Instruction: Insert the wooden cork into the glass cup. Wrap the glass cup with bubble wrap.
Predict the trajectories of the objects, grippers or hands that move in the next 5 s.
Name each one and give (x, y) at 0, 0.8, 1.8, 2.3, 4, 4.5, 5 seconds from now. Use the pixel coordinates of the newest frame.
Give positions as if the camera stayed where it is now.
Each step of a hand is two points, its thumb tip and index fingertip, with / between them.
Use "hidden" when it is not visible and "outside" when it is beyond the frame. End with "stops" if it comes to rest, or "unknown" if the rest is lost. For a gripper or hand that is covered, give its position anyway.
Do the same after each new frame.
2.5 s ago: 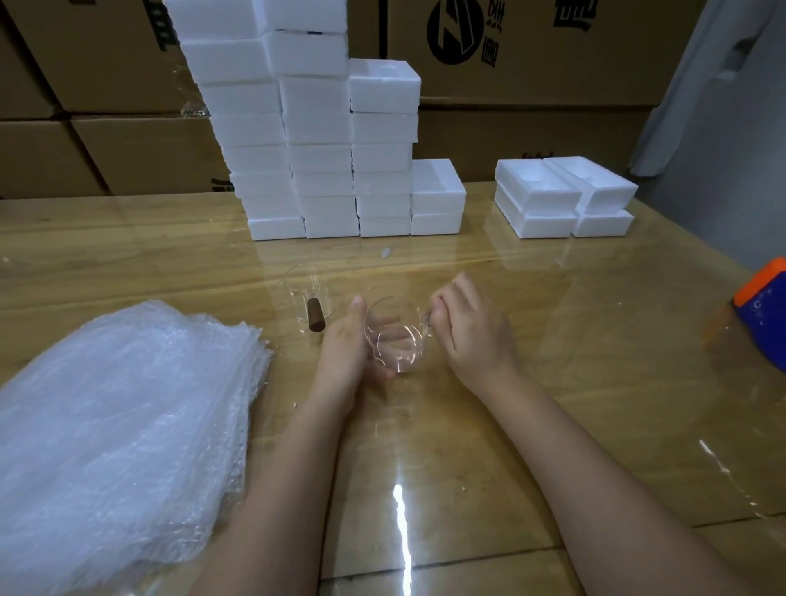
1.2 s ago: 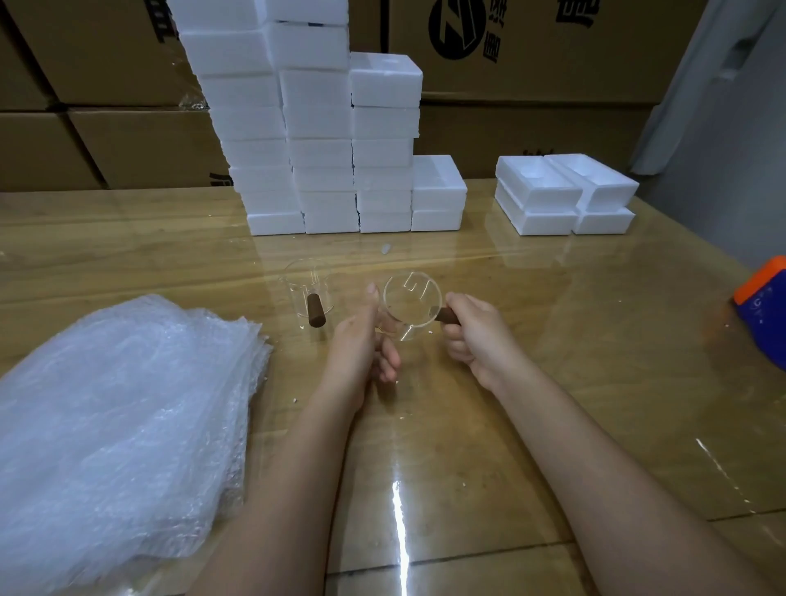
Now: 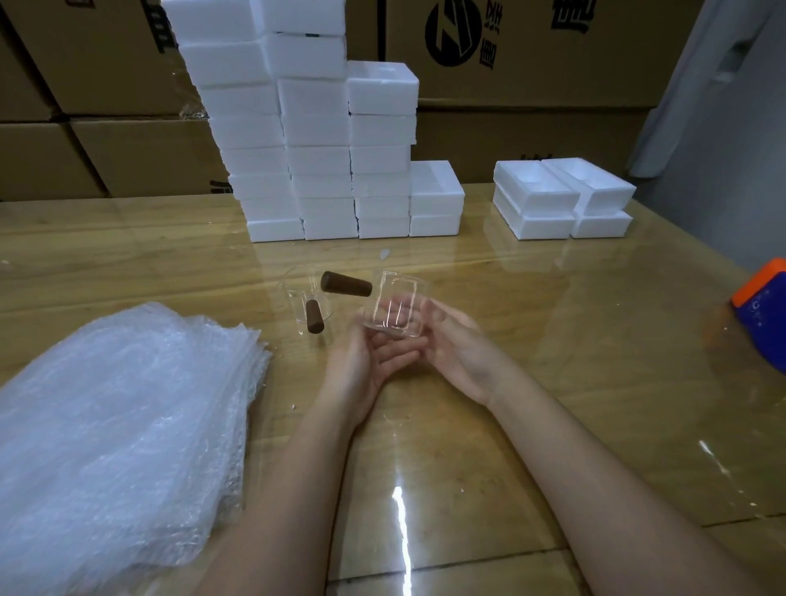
glass cup with wooden handle: (395, 304) (381, 305) (434, 305) stops
bubble wrap sheet: (123, 433) (123, 433) (89, 451) (294, 291) hidden (379, 244) (374, 243)
left hand: (371, 308)/(404, 311) (389, 302)/(377, 298) (149, 337)/(155, 361) (302, 283)/(317, 288) unknown
right hand: (418, 299)/(392, 298) (458, 279)/(453, 282) (458, 309)/(456, 317) (407, 271)/(377, 303) (109, 493)/(109, 431) (369, 249)/(364, 272) (371, 246)/(381, 258)

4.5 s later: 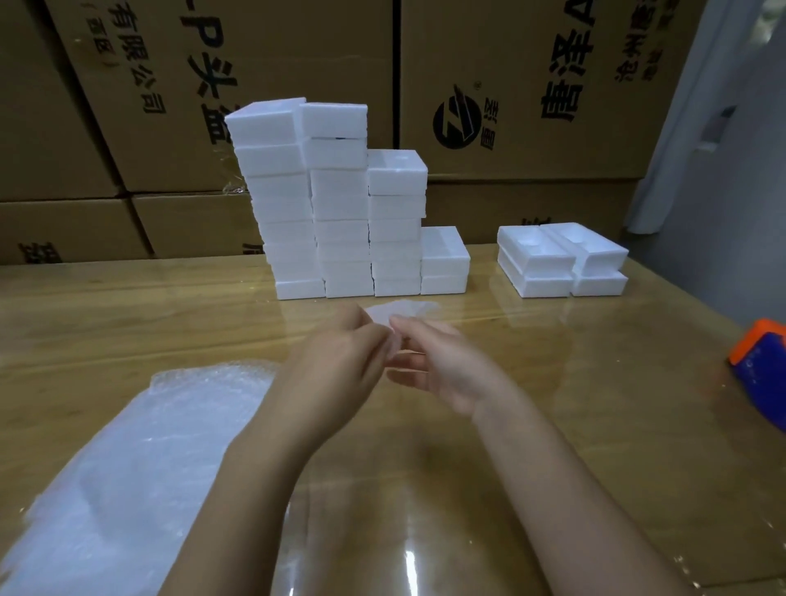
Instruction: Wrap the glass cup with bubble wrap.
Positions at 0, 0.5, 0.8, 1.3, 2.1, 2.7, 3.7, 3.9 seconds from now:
glass cup with wooden handle: (442, 363) (442, 363) (442, 363) (442, 363) (442, 363) (442, 363) (447, 360) (465, 317)
bubble wrap sheet: (395, 317) (391, 317) (399, 314) (414, 310) (385, 325) (395, 318) (383, 363) (386, 367)
left hand: (394, 334)/(388, 346) (423, 338)/(386, 335) (395, 310)/(386, 328) (395, 339)/(391, 343) (363, 263)/(360, 259) (348, 298)/(367, 297) (347, 288)/(339, 293) (354, 289)/(343, 296)
right hand: (386, 316)/(381, 336) (387, 313)/(396, 324) (402, 288)/(423, 308) (468, 251)/(457, 267) (417, 293)/(408, 270) (423, 291)/(432, 261) (456, 373)/(470, 391) (479, 312)/(483, 337)

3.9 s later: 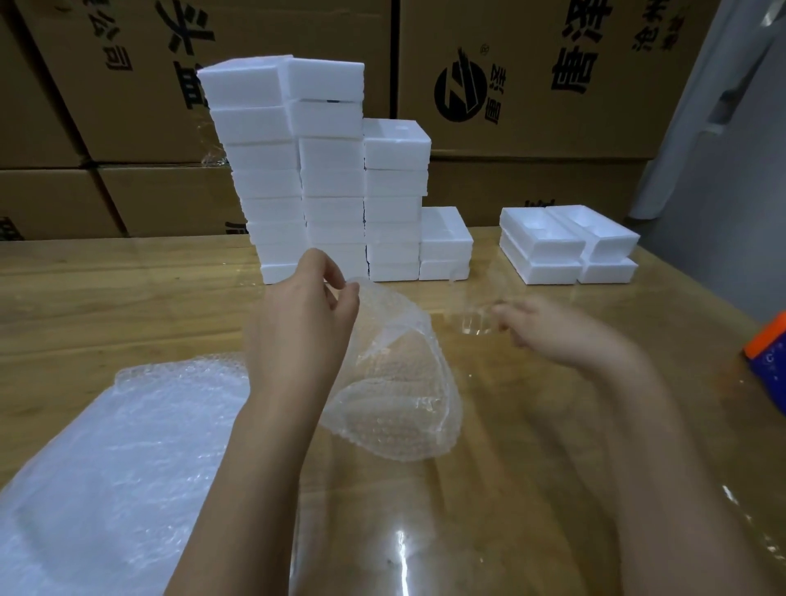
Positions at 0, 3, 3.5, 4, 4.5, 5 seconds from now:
glass cup with wooden handle: (473, 307) hidden hidden (389, 288) (398, 286) (413, 296)
bubble wrap sheet: (391, 371) hidden hidden (394, 301) (399, 292) (413, 300)

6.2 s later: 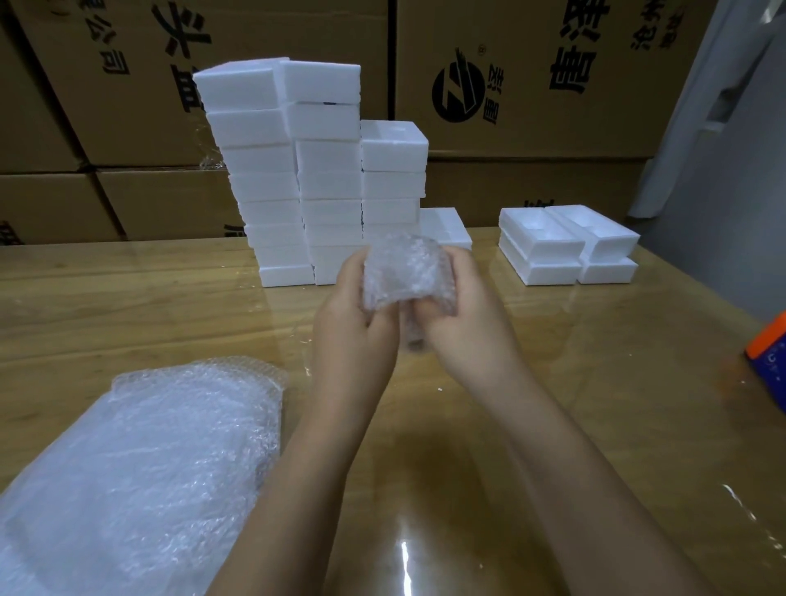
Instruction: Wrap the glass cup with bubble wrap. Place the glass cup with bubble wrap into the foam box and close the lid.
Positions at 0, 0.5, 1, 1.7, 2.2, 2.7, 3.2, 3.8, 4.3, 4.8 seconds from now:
glass cup with wooden handle: (409, 276) (415, 295) (410, 288) (440, 348) (342, 310) (390, 336) (383, 321) (382, 324) (337, 299) (340, 294)
bubble wrap sheet: (409, 274) (415, 295) (410, 288) (435, 348) (340, 304) (384, 326) (376, 318) (389, 324) (350, 301) (352, 294)
white foam box base: (542, 235) (542, 235) (542, 235) (542, 235) (542, 235) (542, 235) (542, 235) (542, 235) (532, 227) (517, 228)
left hand: (394, 285)/(397, 255) (399, 308)/(395, 239) (400, 303)/(384, 250) (489, 397)/(470, 288) (393, 325)/(367, 261) (451, 366)/(445, 303) (442, 350)/(423, 290) (420, 329)/(394, 294) (371, 296)/(348, 268) (371, 281)/(348, 251)
right hand: (405, 285)/(415, 248) (424, 312)/(406, 251) (411, 298)/(425, 279) (429, 353)/(426, 372) (356, 328)/(368, 310) (355, 361)/(400, 366) (346, 365)/(371, 353) (504, 241)/(491, 251) (537, 249)/(536, 255) (544, 271)/(570, 263)

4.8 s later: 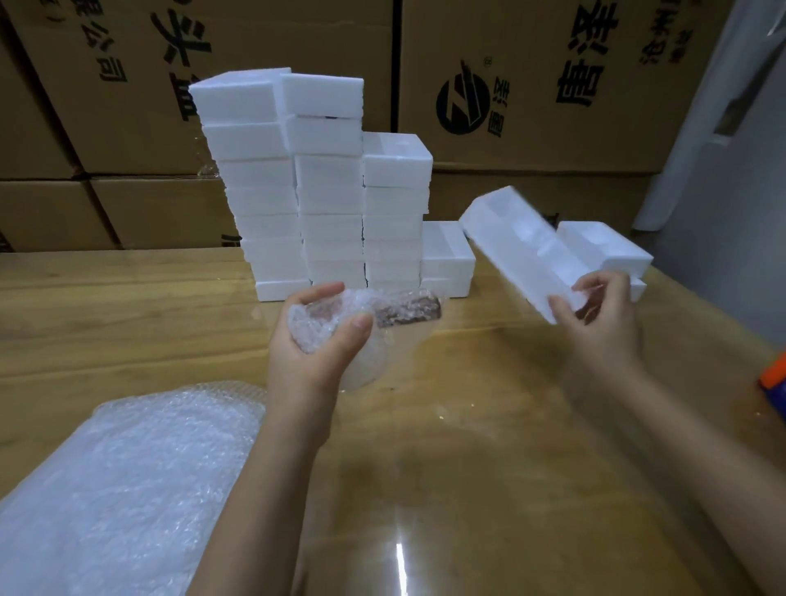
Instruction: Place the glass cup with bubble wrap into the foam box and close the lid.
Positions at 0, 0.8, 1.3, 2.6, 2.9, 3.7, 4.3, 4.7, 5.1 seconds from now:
glass cup with wooden handle: (338, 329) (420, 371) (427, 394) (411, 411) (414, 410) (414, 403) (410, 406) (410, 406) hidden
bubble wrap sheet: (350, 329) (423, 371) (430, 394) (411, 411) (414, 410) (419, 405) (415, 409) (415, 409) hidden
white foam box base: (526, 252) (448, 442) stops
white foam box lid: (539, 276) (539, 276) (539, 276) (539, 276) (539, 276) (539, 276) (531, 276) (518, 298) (459, 387)
left hand: (372, 317)/(347, 281) (458, 389)/(433, 322) (350, 340)/(358, 351) (379, 389)/(378, 393) (371, 384)/(377, 382) (382, 383)/(377, 405) (335, 350)/(350, 367) (349, 309)/(353, 313) (375, 358)/(367, 358)
right hand: (553, 296)/(580, 287) (485, 336)/(476, 379) (472, 344)/(492, 382) (451, 395)/(410, 377) (445, 399)/(407, 384) (567, 306)/(549, 263) (565, 299)/(564, 256) (587, 265)/(588, 262) (511, 339)/(506, 368)

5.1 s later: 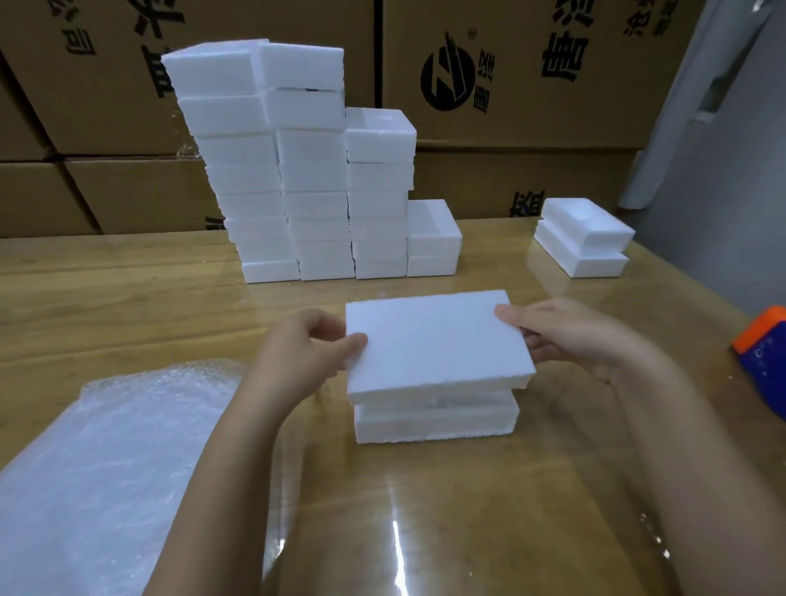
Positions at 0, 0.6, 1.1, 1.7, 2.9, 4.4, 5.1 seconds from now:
white foam box base: (436, 418) (436, 418) (440, 415) (428, 407) (435, 210) (439, 217) (439, 217)
white foam box lid: (438, 344) (439, 367) (445, 365) (440, 356) (435, 177) (441, 180) (441, 180)
left hand: (361, 330)/(354, 331) (369, 351)/(360, 359) (388, 348)/(361, 374) (377, 326)/(377, 322) (437, 388)/(442, 388) (440, 392)/(446, 373) (439, 392)/(444, 393)
right hand: (494, 310)/(490, 338) (477, 348)/(479, 341) (484, 354)/(474, 348) (517, 348)/(477, 339) (451, 185)/(461, 208) (577, 246)/(617, 226) (561, 268)/(602, 244)

